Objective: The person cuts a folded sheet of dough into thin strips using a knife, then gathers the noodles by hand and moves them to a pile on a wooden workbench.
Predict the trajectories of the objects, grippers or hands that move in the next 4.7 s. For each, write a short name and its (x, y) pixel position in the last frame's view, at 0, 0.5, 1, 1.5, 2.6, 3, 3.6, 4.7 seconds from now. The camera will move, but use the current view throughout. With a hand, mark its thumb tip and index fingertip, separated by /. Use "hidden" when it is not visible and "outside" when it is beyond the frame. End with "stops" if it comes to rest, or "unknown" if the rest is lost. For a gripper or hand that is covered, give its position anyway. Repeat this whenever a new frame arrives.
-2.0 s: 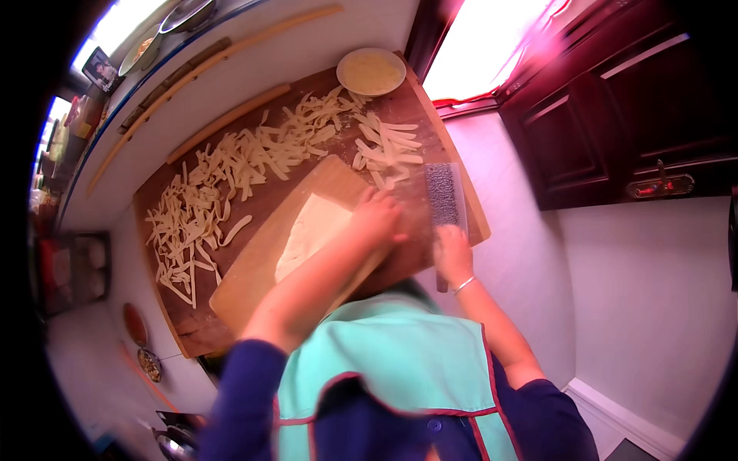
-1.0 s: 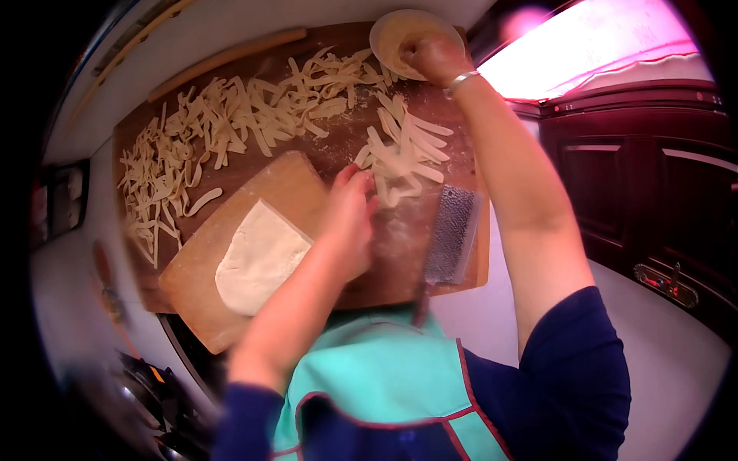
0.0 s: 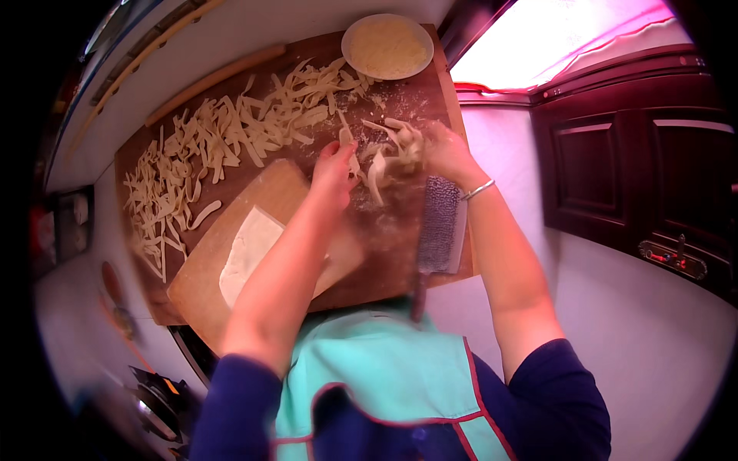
cleaver with a dark textured blade: (441, 230) (441, 230) (441, 230) (441, 230) (441, 230) (446, 226) (428, 154) (324, 198)
small wooden cutting board: (261, 254) (261, 254) (261, 254) (261, 254) (266, 271) (289, 245) (284, 242) (284, 242)
folded sheet of dough: (249, 251) (249, 251) (249, 251) (249, 251) (249, 251) (249, 251) (309, 252) (300, 251)
bunch of cut noodles: (389, 152) (358, 152) (132, 230) (115, 236) hidden hidden hidden hidden
left hand: (356, 139)/(346, 139) (357, 141)/(353, 127) (123, 232)/(124, 215) (104, 242)/(102, 228) (191, 265)/(191, 257) (195, 273)/(195, 267) (288, 238)/(288, 224) (333, 222)/(336, 209)
right hand: (416, 142)/(419, 128) (372, 153)/(360, 132) (121, 222)/(121, 213) (114, 231)/(115, 214) (189, 212)/(189, 202) (416, 276)/(434, 261) (456, 220)/(460, 202) (378, 239)/(373, 232)

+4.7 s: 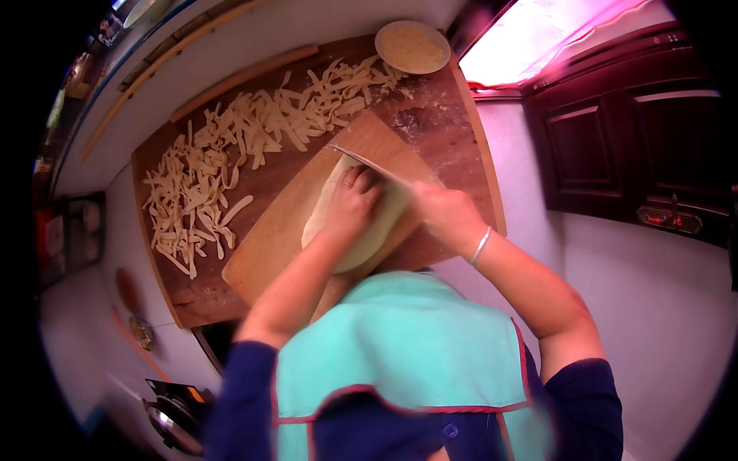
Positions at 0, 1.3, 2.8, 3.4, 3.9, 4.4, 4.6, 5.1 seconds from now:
cleaver with a dark textured blade: (376, 168) (375, 170) (379, 175) (397, 163) (373, 177) (361, 179) (360, 167) (538, 107)
left hand: (379, 194)/(383, 180) (378, 192)/(383, 178) (378, 192)/(381, 177) (377, 189)/(380, 179) (377, 193)/(380, 180) (378, 193)/(380, 181) (381, 193)/(383, 182) (390, 166)/(394, 154)
right hand: (425, 201)/(421, 195) (415, 191)/(413, 185) (421, 197)/(420, 190) (436, 175)/(436, 170) (423, 199)/(421, 193) (428, 201)/(426, 195) (420, 193)/(417, 185) (489, 138)/(496, 132)

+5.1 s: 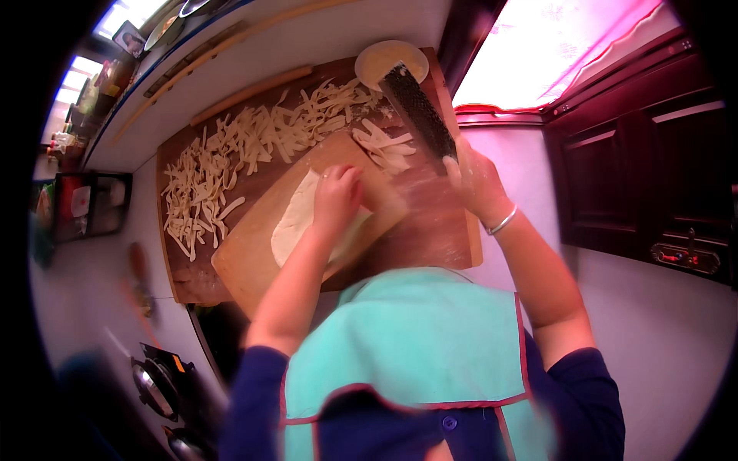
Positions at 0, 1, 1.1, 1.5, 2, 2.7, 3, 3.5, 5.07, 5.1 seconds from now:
cleaver with a dark textured blade: (419, 113) (469, 137) (473, 141) (482, 142) (437, 141) (329, 187) (331, 186) (340, 173) (340, 175) (337, 180)
bunch of cut noodles: (384, 146) (389, 141) (395, 141) (395, 136) (388, 141) stops
left hand: (358, 184)/(361, 172) (361, 121)/(357, 106) (386, 139)/(385, 129) (382, 109)/(379, 101) (327, 153)/(326, 145) (340, 215)/(343, 198) stops
right hand: (449, 158)/(457, 151) (496, 179)/(500, 172) (497, 181)/(504, 176) (504, 185)/(511, 180) (467, 182)/(475, 177) (372, 217)/(368, 210) (379, 221)/(375, 215) (378, 208)/(378, 203) (386, 207)/(384, 200) (380, 210)/(377, 203)

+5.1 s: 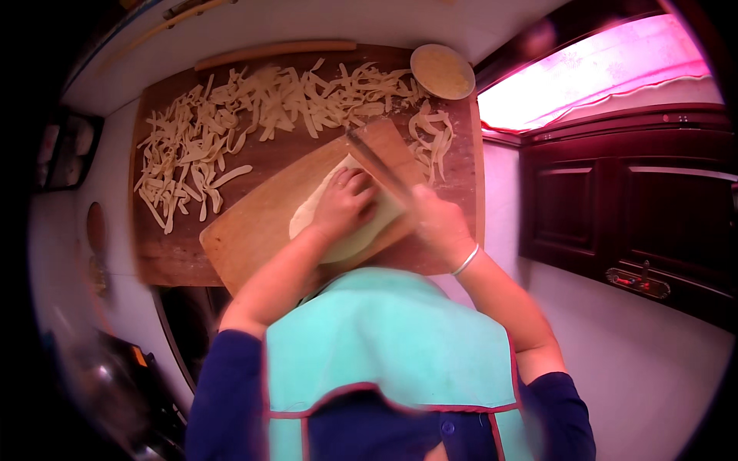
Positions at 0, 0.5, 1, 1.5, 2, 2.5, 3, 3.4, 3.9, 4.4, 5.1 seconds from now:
cleaver with a dark textured blade: (382, 168) (367, 170) (372, 173) (402, 153) (370, 174) (373, 178) (441, 157) (386, 182) (404, 162) (371, 180) (364, 176)
right hand: (422, 207)/(422, 200) (411, 210)/(411, 202) (415, 212)/(415, 206) (437, 198)/(436, 191) (415, 214)/(415, 209) (418, 218)/(418, 213) (467, 197)/(468, 191) (427, 224)/(426, 218) (437, 206)/(438, 201) (415, 221)/(413, 215) (409, 214)/(408, 208)

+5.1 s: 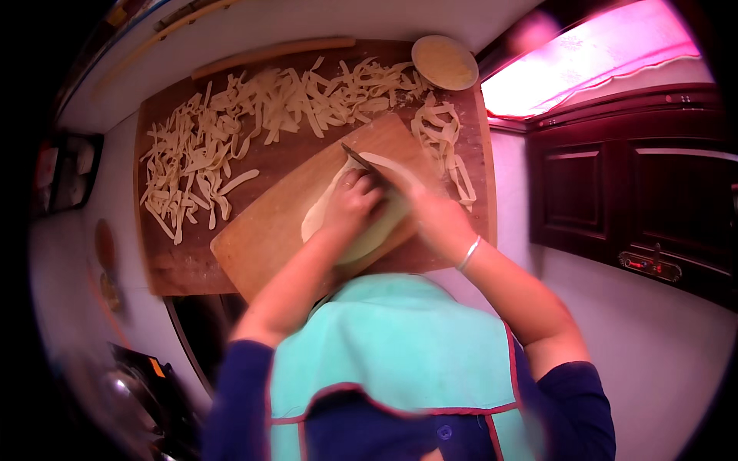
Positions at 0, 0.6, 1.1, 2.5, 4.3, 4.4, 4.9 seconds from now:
cleaver with a dark textured blade: (374, 172) (371, 168) (406, 155) (379, 179) (500, 227) stops
single dough strip: hidden hidden hidden hidden (396, 156) (397, 157) (436, 175)
left hand: (379, 204)/(383, 189) (380, 202)/(382, 191) (377, 197)/(378, 188) (376, 200)/(378, 190) (394, 205)/(398, 194) (393, 195)/(395, 185) (433, 177)/(426, 162)
right hand: (422, 207)/(421, 201) (416, 207)/(414, 199) (444, 193)/(445, 190) (426, 211)/(426, 204) (411, 182)/(419, 168) (414, 177)/(420, 162) (447, 186)/(450, 185)

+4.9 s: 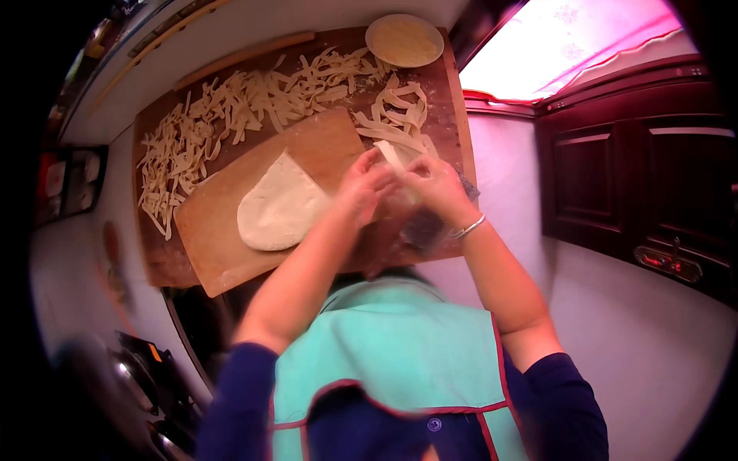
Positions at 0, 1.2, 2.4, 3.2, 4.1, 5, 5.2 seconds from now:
single dough strip: (394, 161) (455, 141) (427, 164) (432, 187) (415, 191) stops
left hand: (389, 164)/(386, 149) (400, 160)/(400, 151) (430, 176)/(429, 171) (424, 186)/(423, 181) (392, 170)/(391, 161) (393, 142)/(379, 132) (383, 124)/(373, 117)
right hand: (405, 172)/(411, 172) (468, 127)/(458, 127) (437, 170)/(432, 160) (438, 187)/(429, 170) (427, 162)/(423, 155) (399, 60)/(399, 58) (400, 56)/(398, 56)

